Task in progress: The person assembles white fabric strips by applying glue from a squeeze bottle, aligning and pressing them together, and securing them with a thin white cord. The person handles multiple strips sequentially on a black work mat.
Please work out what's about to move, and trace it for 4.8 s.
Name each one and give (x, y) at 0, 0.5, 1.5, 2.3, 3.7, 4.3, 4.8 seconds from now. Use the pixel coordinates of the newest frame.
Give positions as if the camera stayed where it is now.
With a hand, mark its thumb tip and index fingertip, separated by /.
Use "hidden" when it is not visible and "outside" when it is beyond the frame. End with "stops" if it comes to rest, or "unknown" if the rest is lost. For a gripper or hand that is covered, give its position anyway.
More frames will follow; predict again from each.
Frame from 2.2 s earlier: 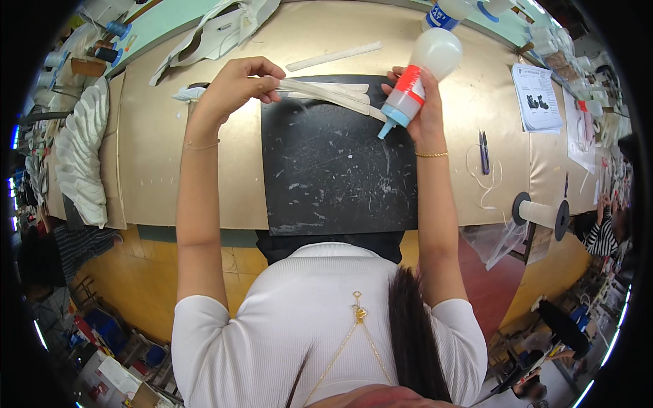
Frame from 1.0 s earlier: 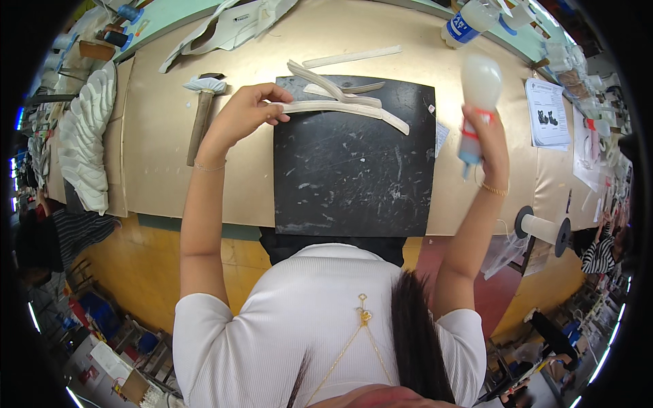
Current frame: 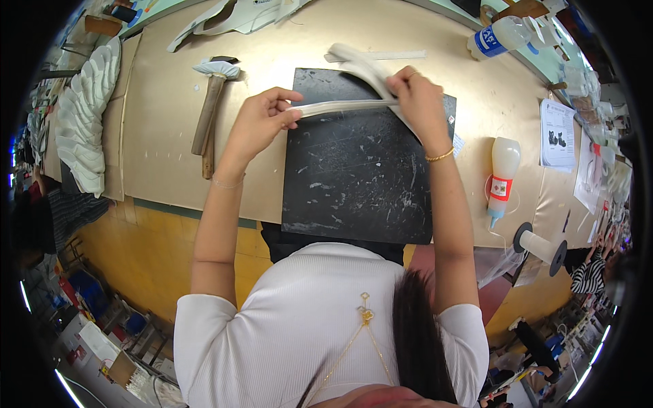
glue squeeze bottle with red label: (502, 180) (502, 180) (502, 180) (502, 180) (442, 31) (468, 27) (468, 27)
white fabric strip: (354, 105) (327, 151) (363, 201) (366, 193) (373, 189) stops
white fabric strip: (369, 76) (404, 98) (404, 98) (404, 98) (404, 98) (404, 98) (400, 88)
stacked white fabric strips: (362, 62) (399, 73) (399, 73) (399, 73) (399, 73) (399, 70) (397, 52)
left hand: (301, 115)/(299, 99) (302, 152)/(303, 100) (331, 200)/(325, 135) (324, 184)/(326, 174) (337, 168)/(335, 139) (384, 127)/(383, 119) (389, 60)/(374, 36)
right hand: (389, 78)/(395, 84) (368, 120)/(368, 98) (390, 196)/(390, 207) (409, 205)/(407, 203) (448, 20)/(451, 10) (410, 65)/(419, 65) (396, 56)/(397, 56)

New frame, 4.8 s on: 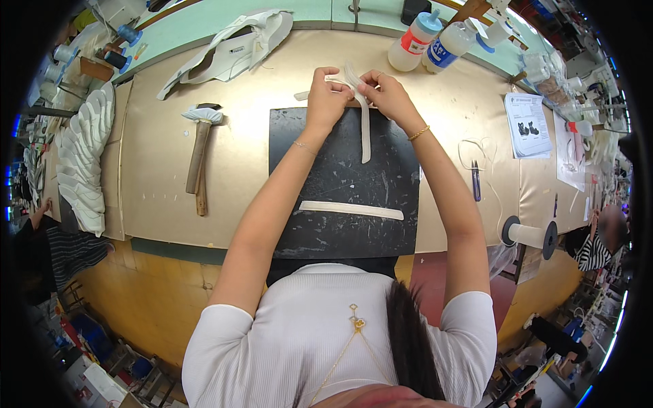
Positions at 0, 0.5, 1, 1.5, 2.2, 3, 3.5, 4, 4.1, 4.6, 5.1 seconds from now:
white fabric strip: (352, 209) (352, 209) (352, 209) (352, 209) (352, 209) (352, 209) (352, 209) (352, 209) (352, 209) (352, 209) (333, 206)
white fabric strip: (364, 114) (314, 142) (311, 141) stops
stacked white fabric strips: (354, 83) (361, 76) (329, 118) (338, 121) stops
thin white cord: (480, 158) (480, 158) (480, 158) (480, 158) (486, 137) (402, 152) (373, 222) (390, 223) (363, 229) (339, 199) (317, 203)
left hand: (353, 91)/(338, 71) (291, 133)/(291, 114) (282, 138)/(278, 124) (273, 156)/(253, 135) (383, 167)/(381, 132) (297, 111)/(317, 108) (220, 145)/(236, 131) (352, 210)/(360, 202) (352, 215)/(357, 203) (349, 224)/(352, 213) (307, 233)/(310, 216)
right hand: (358, 86)/(361, 86) (364, 80)/(361, 77) (343, 120)/(349, 112) (500, 153)/(501, 150) (493, 139)/(492, 142) (450, 180)/(459, 170) (468, 252)/(459, 257) (428, 224)/(433, 213) (387, 220)/(388, 203) (338, 206)/(336, 200) (327, 207)/(321, 197)

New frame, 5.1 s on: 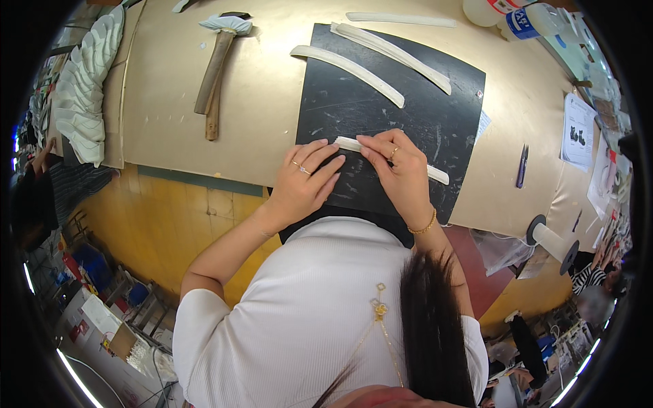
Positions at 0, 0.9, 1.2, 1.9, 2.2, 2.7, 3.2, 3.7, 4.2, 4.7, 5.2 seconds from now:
white fabric strip: (369, 149) (362, 145) (363, 145) (380, 153) (381, 156) (377, 155) (377, 154) (374, 154) (388, 159) stops
thin white cord: (352, 142) (346, 140) (346, 140) (364, 143) (371, 146) (373, 147) (375, 147) (372, 146) (399, 160) (407, 161) (412, 160)
left hand: (334, 175)/(341, 156) (342, 179)/(346, 152) (342, 178)/(346, 152) (341, 174)/(350, 147) (342, 172)/(349, 141) (343, 170)/(355, 142) (346, 173)/(367, 147) (343, 172)/(347, 141) (372, 184)/(388, 156) stops
right hand: (365, 150)/(361, 137) (360, 148)/(350, 137) (358, 148)/(349, 138) (399, 167)/(384, 148) (407, 169)/(392, 146) (402, 170)/(388, 148) (401, 169)/(385, 147) (398, 167)/(392, 152) (409, 163)/(410, 166) (424, 166)/(426, 164) (441, 181)/(435, 166)

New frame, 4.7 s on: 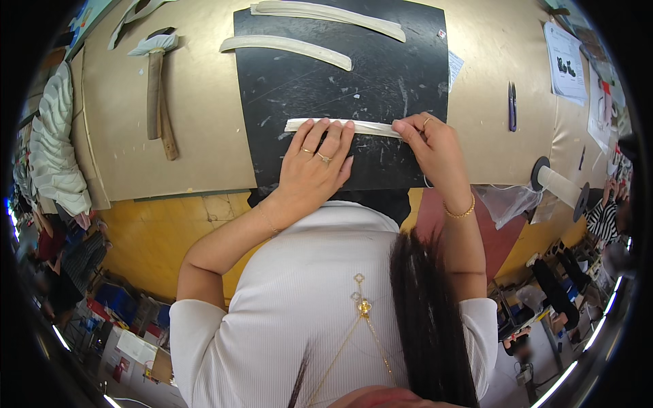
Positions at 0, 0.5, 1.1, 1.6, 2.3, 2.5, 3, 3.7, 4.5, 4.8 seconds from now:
thin white cord: (375, 126) (381, 124) (380, 125) (391, 126) (408, 135) (413, 133) (412, 131) (430, 142) (418, 135) (418, 136)
left hand: (345, 159)/(352, 125) (343, 158)/(354, 126) (343, 156)/(358, 127) (373, 165)/(381, 128) (381, 172)/(395, 148) (378, 172)/(400, 154) (381, 168)/(404, 149) (394, 158)/(413, 133) stops
right hand: (396, 128)/(399, 126) (419, 141)/(408, 126) (416, 148)/(403, 126) (416, 147)/(403, 127) (429, 148)/(421, 134) (435, 149)/(427, 136) (433, 150)/(425, 130) (429, 152)/(433, 138) (420, 165)/(420, 143) (419, 162)/(419, 142)

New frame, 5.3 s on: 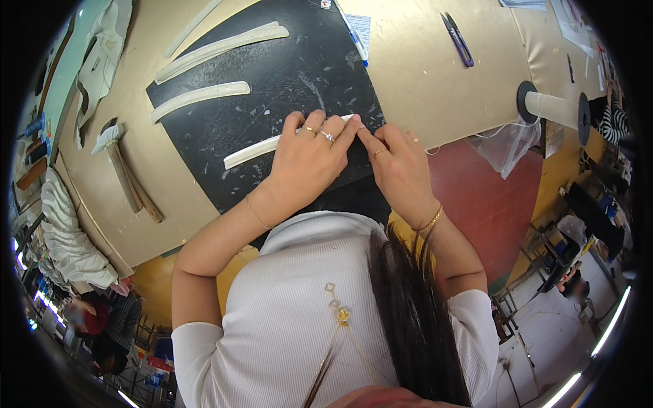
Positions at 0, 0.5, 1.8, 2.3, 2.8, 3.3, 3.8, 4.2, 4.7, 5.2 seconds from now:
white fabric strip: (278, 143) (309, 137) (291, 144) (273, 147) (270, 149) (263, 149) stops
thin white cord: (353, 116) (367, 126) (348, 106) (335, 107) (338, 116) (339, 120) (340, 115) (345, 119) stops
left hand: (338, 151)/(354, 119) (309, 149)/(305, 121) (242, 157)/(236, 157) (252, 172)/(243, 152) (252, 171)/(242, 152) (252, 172)/(242, 152) (252, 171)/(243, 150) (255, 172)/(244, 157) (253, 171)/(242, 152) (252, 169)/(242, 145)
right hand: (374, 150)/(358, 125) (363, 142)/(370, 126) (252, 131)/(249, 121) (255, 130)/(248, 125) (260, 138)/(255, 133) (261, 144)/(260, 138) (262, 141)/(258, 137) (274, 147)/(261, 143) (279, 146)/(260, 144) (281, 146)/(257, 144)

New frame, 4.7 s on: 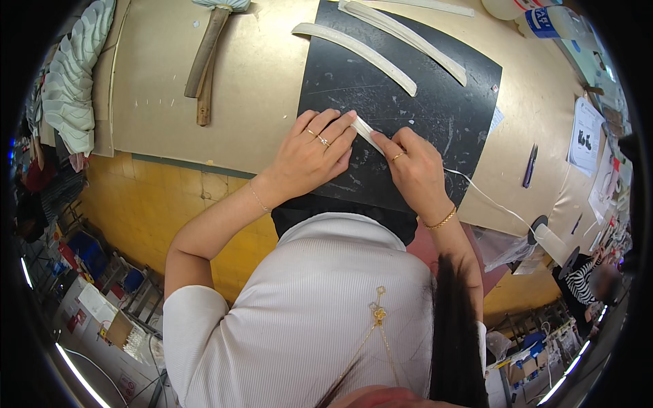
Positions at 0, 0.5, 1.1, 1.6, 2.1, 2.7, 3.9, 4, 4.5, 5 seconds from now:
white fabric strip: (375, 143) (373, 141) (371, 139) (370, 139) (389, 156) (380, 147) (369, 136) (363, 125) (394, 159) (391, 159)
thin white cord: (455, 171) (456, 172) (457, 172) (457, 173) (463, 172) (461, 173) (458, 177) (458, 176) (481, 211) (478, 208)
left hand: (342, 149)/(353, 129) (343, 147)/(358, 123) (344, 152)/(361, 124) (342, 150)/(361, 128) (343, 156)/(361, 132) (344, 155)/(362, 131) (342, 144)/(346, 108) (353, 167)/(372, 142) stops
right hand: (384, 148)/(373, 135) (386, 149)/(373, 134) (387, 154)/(377, 131) (388, 155)/(377, 132) (394, 152)/(381, 131) (392, 154)/(379, 133) (387, 158)/(379, 133) (386, 157)/(378, 133) (422, 193)/(414, 167) (418, 193)/(413, 169)

